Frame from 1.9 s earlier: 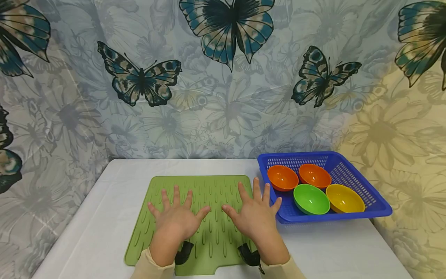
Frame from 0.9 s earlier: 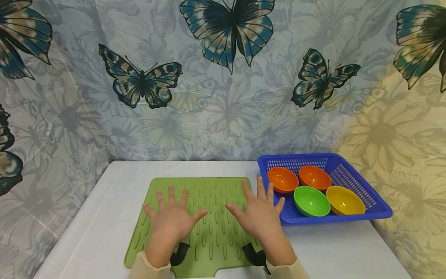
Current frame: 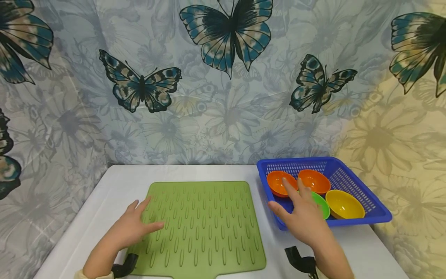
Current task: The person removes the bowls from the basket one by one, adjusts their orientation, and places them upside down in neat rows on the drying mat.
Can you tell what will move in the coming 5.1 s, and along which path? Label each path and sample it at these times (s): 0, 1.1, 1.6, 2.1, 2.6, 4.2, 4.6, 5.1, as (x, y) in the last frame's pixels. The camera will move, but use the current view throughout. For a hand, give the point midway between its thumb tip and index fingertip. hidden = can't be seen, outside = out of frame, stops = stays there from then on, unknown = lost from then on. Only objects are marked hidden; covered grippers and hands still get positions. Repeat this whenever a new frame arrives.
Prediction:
left hand: (162, 210) (145, 225) (143, 230) stops
right hand: (283, 190) (372, 189) (367, 186) (371, 179) (369, 179) (356, 193) (353, 196) (348, 200)

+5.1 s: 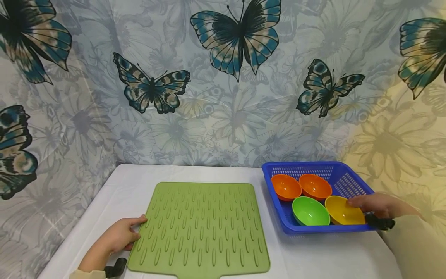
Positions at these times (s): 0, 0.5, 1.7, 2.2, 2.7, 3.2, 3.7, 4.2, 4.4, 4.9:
yellow plastic bowl: (345, 211) (344, 211) hidden (354, 202) (338, 197) (320, 201) (307, 208) (295, 213) (286, 213) (258, 216)

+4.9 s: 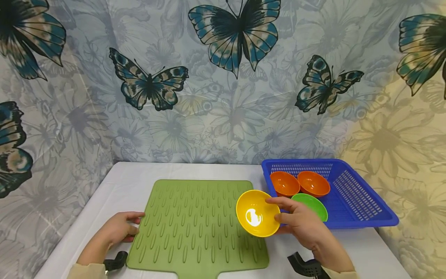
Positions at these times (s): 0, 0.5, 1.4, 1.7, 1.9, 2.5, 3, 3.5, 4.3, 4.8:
yellow plastic bowl: (258, 213) (243, 216) (234, 216) (232, 217) (230, 218) (225, 223) stops
left hand: (146, 225) (146, 225) (159, 212) (186, 204) (194, 206) (208, 211) (212, 212) (214, 215) stops
right hand: (275, 209) (260, 212) (252, 210) (249, 212) (248, 213) (243, 217) (243, 217) (242, 218) (241, 220) (244, 213)

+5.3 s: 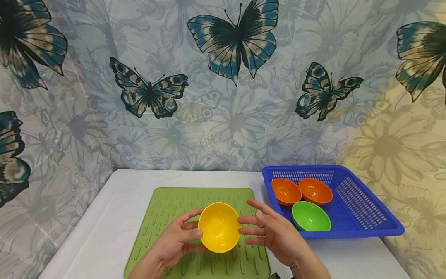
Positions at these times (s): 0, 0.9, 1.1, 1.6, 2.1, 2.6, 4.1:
yellow plastic bowl: (220, 228) (219, 229) (219, 230) (220, 228) (222, 232) (224, 237) (231, 247)
left hand: (211, 221) (214, 227) (215, 231) (218, 237) (220, 245) (224, 253) (245, 272)
right hand: (258, 207) (255, 207) (256, 208) (255, 210) (251, 214) (248, 219) (247, 230)

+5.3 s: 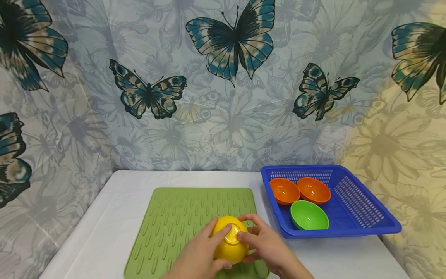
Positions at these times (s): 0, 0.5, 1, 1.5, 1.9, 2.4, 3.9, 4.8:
yellow plastic bowl: (230, 239) (225, 237) (220, 233) (201, 216) (181, 196) (169, 192) (165, 197) (164, 199)
left hand: (239, 245) (233, 239) (225, 233) (204, 213) (184, 192) (171, 188) (170, 194) (170, 197)
right hand: (243, 227) (240, 226) (232, 230) (213, 212) (193, 192) (180, 189) (176, 194) (175, 196)

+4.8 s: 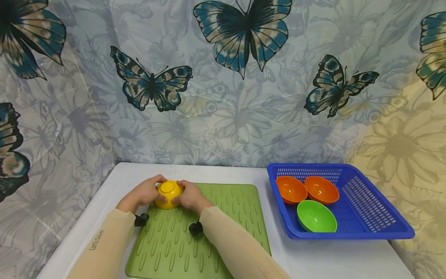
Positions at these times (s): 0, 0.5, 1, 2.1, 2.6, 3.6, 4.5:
right hand: (179, 191) (183, 195) (193, 196) (282, 189) (345, 189) (339, 200) (331, 213)

